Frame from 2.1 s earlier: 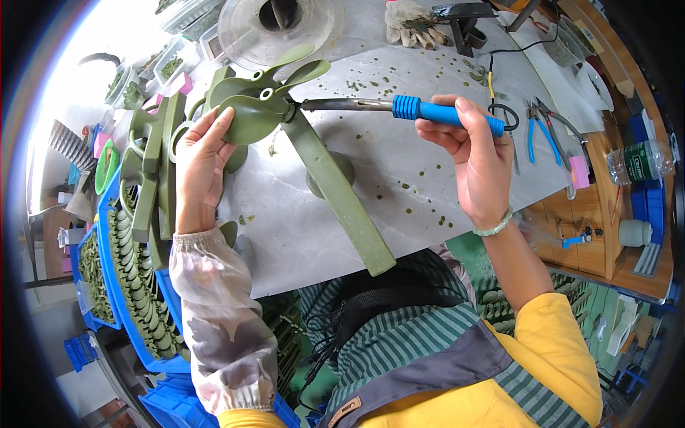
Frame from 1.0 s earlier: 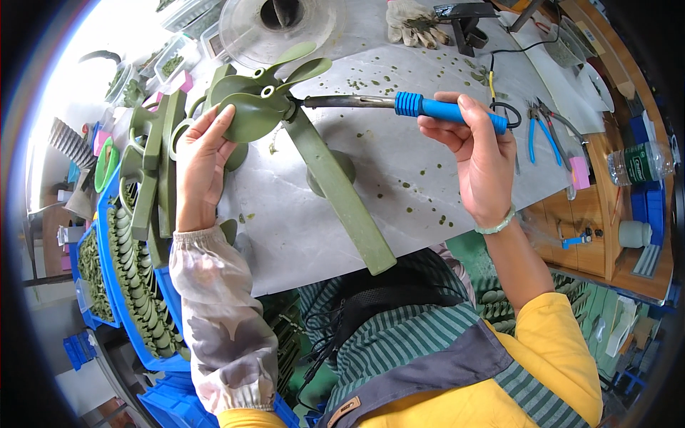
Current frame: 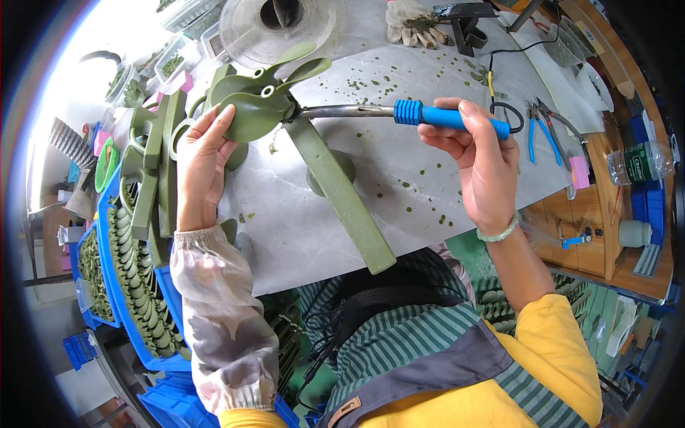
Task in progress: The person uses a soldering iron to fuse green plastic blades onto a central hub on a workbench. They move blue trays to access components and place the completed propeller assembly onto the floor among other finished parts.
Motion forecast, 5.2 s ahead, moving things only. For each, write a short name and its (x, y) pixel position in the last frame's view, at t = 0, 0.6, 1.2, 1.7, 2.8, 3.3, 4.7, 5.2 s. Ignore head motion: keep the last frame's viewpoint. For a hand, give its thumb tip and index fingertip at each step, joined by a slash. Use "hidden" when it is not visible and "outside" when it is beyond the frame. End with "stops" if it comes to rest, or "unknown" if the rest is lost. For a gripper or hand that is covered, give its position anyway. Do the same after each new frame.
blue-handled soldering iron: (400, 111) (410, 100) (442, 114) (452, 115) (450, 145) (434, 138) (428, 128) (428, 128)
green two-blade plastic propeller: (228, 230) (228, 230) (228, 230) (228, 230) (283, 133) (280, 123) stops
left hand: (228, 112)/(232, 103) (229, 112)/(233, 103) (204, 119)/(209, 111) (212, 267)/(192, 251) (239, 152)/(236, 133) (240, 138)/(239, 124) stops
right hand: (472, 107)/(441, 106) (485, 98)/(455, 96) (532, 115)/(505, 110) (547, 117)/(518, 112) (541, 146)/(513, 140) (507, 137)/(478, 131) (498, 128)/(469, 123) unknown

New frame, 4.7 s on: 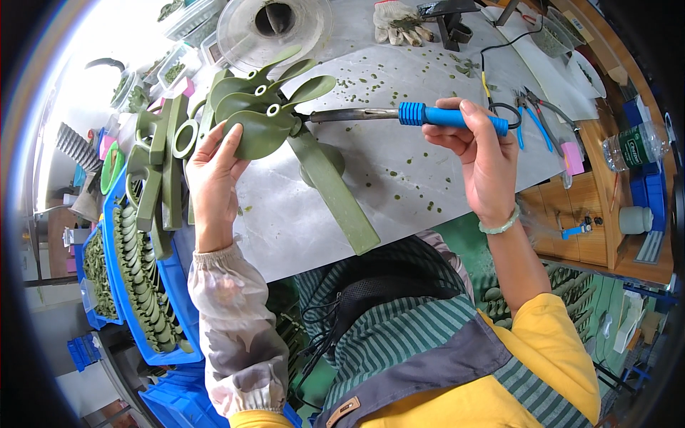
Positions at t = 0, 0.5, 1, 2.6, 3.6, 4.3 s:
blue-handled soldering iron: (404, 113) (403, 113) (403, 113) (400, 117) (406, 115) (434, 122)

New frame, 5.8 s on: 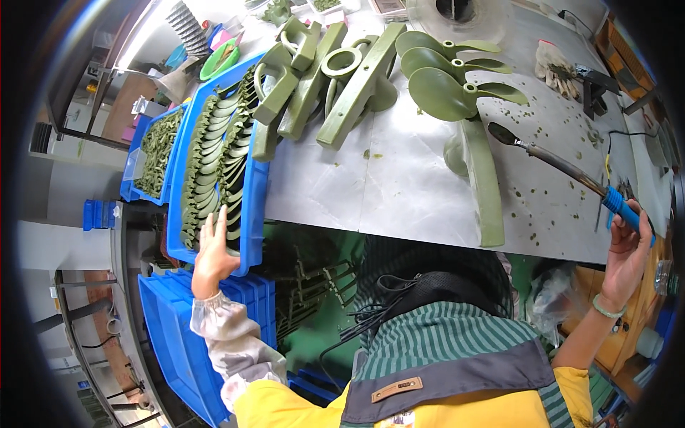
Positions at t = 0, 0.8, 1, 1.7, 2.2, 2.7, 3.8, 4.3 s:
blue-handled soldering iron: (583, 179) (585, 179) (585, 180) (584, 179) (587, 182) (588, 183) (577, 200) hidden
bunch of green plastic propellers: hidden hidden hidden (183, 211) (343, 221) (307, 182) (314, 172) (314, 172)
left hand: (239, 253)/(224, 205) (226, 233)/(223, 201) (229, 229)/(226, 198) (168, 216)/(163, 210) (310, 214)/(313, 206) (299, 201)/(298, 196) (416, 131)/(413, 117) (433, 113)/(428, 103)
right hand: (646, 221)/(633, 203) (645, 221)/(634, 202) (645, 222)/(632, 204) (645, 219)/(632, 201) (646, 221)/(633, 205) (646, 222)/(632, 206) (635, 232)/(621, 220) unknown

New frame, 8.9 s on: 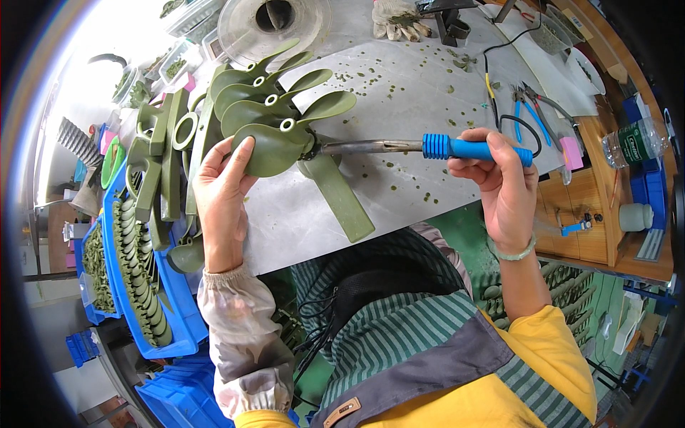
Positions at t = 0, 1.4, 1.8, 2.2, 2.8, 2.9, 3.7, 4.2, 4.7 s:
blue-handled soldering iron: (424, 147) (465, 149) (467, 152) (468, 168) (454, 177) (450, 177) (448, 181) (448, 170) (448, 182)
green two-blade plastic propeller: hidden (231, 245) (229, 249) (287, 204) (310, 168) (309, 167) stops
left hand: (247, 144)/(247, 136) (182, 243)/(173, 235) (211, 283)/(205, 273) (237, 235)/(233, 216) (262, 185)/(260, 170) (261, 184)/(259, 169) stops
right hand: (497, 136)/(469, 136) (555, 150)/(529, 144) (558, 151)/(534, 147) (561, 166)/(533, 162) (532, 175)/(505, 170) (526, 174)/(501, 169) (523, 175)/(496, 172) (523, 167)/(494, 163) (522, 176)/(495, 174)

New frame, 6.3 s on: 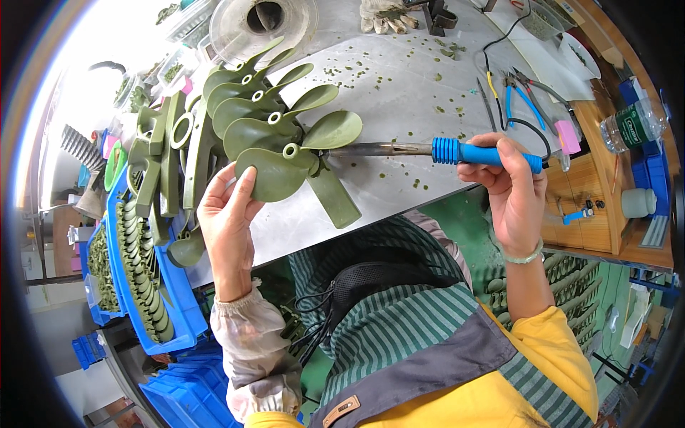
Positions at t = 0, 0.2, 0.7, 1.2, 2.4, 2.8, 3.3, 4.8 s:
blue-handled soldering iron: (430, 150) (430, 155) (429, 164) (441, 152) (467, 153) (471, 153) (474, 180) (453, 190)
green two-blade plastic propeller: hidden hidden hidden hidden (193, 245) (190, 279) (294, 213) (310, 186)
left hand: (247, 174)/(247, 161) (247, 175)/(248, 160) (247, 174)/(246, 161) (249, 174)/(248, 161) (192, 255)/(175, 252) (178, 301)/(170, 292) (243, 239)/(234, 215) (265, 203)/(261, 183)
right hand: (507, 145)/(479, 142) (507, 147)/(479, 146) (507, 154)/(480, 154) (519, 145)/(490, 142) (561, 148)/(534, 145) (566, 151)/(539, 146) (564, 179)/(538, 172) (530, 186)/(503, 185)

